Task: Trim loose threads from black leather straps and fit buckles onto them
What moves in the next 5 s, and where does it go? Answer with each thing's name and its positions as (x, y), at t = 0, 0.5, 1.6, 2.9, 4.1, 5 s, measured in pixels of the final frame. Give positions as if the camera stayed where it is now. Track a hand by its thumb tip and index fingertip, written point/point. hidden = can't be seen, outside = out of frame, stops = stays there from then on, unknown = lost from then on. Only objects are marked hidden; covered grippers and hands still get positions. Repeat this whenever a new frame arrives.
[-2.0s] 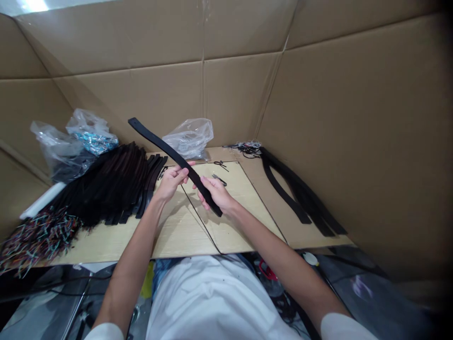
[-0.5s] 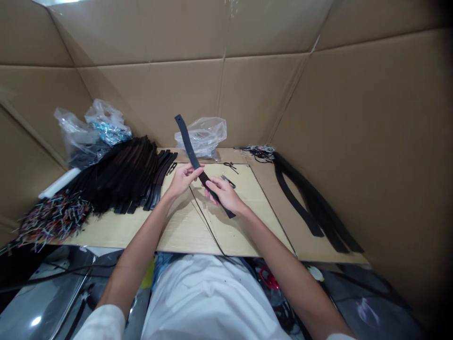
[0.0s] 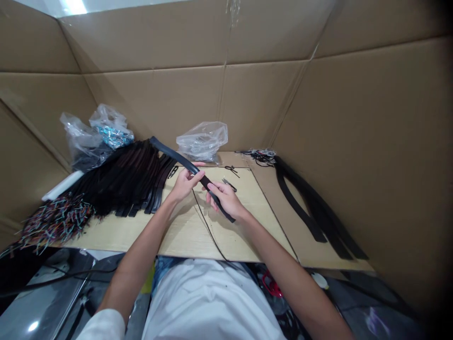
long black curved strap: (197, 173) (201, 177) (205, 173) (207, 174) (202, 171) (195, 167)
left hand: (205, 172)/(204, 169) (205, 172)/(202, 175) (210, 181)/(204, 185) (208, 176)/(202, 181) (208, 177)/(207, 177) (207, 179)/(208, 174)
right hand: (207, 183)/(204, 190) (207, 182)/(206, 191) (216, 174)/(215, 182) (211, 179)/(210, 177) (214, 177)/(212, 184) (205, 187)/(211, 182)

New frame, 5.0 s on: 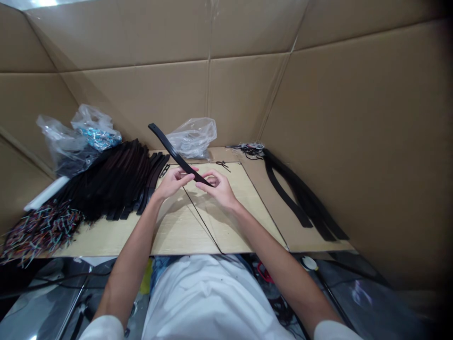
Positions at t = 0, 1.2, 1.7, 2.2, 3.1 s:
long black curved strap: (184, 165) (176, 162) (192, 171) (194, 165) (193, 168)
right hand: (196, 184)/(202, 179) (201, 178)/(203, 180) (202, 185)/(209, 182) (205, 176)/(204, 180) (198, 181)/(196, 168)

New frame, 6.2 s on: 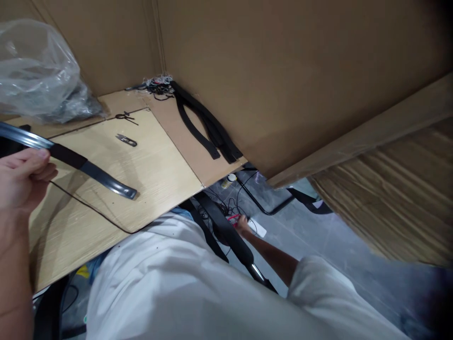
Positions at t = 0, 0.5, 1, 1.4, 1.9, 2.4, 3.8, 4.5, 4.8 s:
long black curved strap: (60, 152) (49, 148) (32, 145) (5, 133) (41, 151) (19, 140) (30, 143) (23, 149) (40, 156)
thin dark cord: (92, 209) (95, 211) (96, 219) (94, 217) (94, 217) (91, 211) (93, 210) (91, 210) (95, 212)
left hand: (53, 153)/(32, 169) (51, 151)/(52, 163) (22, 140)/(45, 160) (15, 144)/(47, 152) (23, 151)/(54, 147) (8, 145)/(35, 155) (31, 152)/(55, 147) (16, 153)/(35, 157) (24, 159)/(51, 144)

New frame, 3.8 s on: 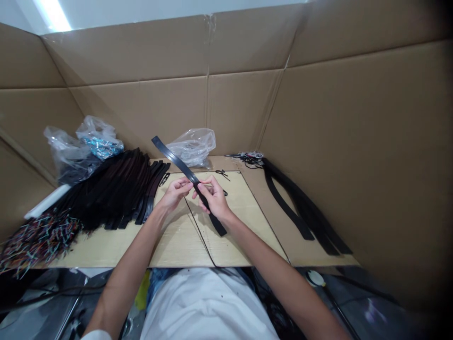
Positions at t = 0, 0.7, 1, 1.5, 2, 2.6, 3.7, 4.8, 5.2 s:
long black curved strap: (193, 179) (189, 181) (193, 187) (193, 182) (188, 182) (192, 184) (202, 201) (203, 198) (199, 197)
left hand: (195, 185)/(196, 183) (190, 183)/(186, 185) (191, 187)/(194, 181) (191, 179)/(190, 181) (189, 183)/(187, 180) (191, 185)/(192, 180) (197, 185)/(198, 191) (194, 181)/(195, 190) (193, 179)/(192, 189)
right hand: (198, 184)/(202, 185) (193, 191)/(192, 182) (197, 189)/(195, 190) (199, 186)/(195, 177) (194, 188)/(194, 183) (195, 192)/(194, 188) (197, 184)/(194, 195) (196, 186)/(194, 192) (196, 185)/(191, 193)

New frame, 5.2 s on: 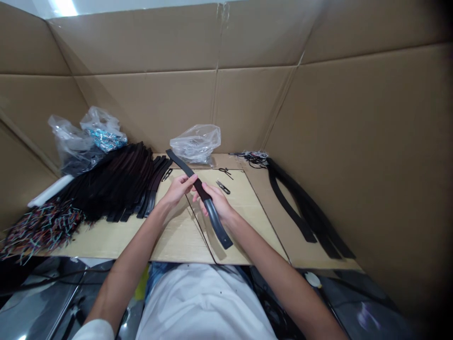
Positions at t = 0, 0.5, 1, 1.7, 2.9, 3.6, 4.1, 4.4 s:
left hand: (198, 176)/(195, 186) (197, 176)/(192, 187) (196, 176)/(191, 185) (194, 173)/(190, 184) (196, 176)/(195, 184) (197, 177)/(194, 184) (193, 174)/(194, 184) (194, 174)/(199, 176)

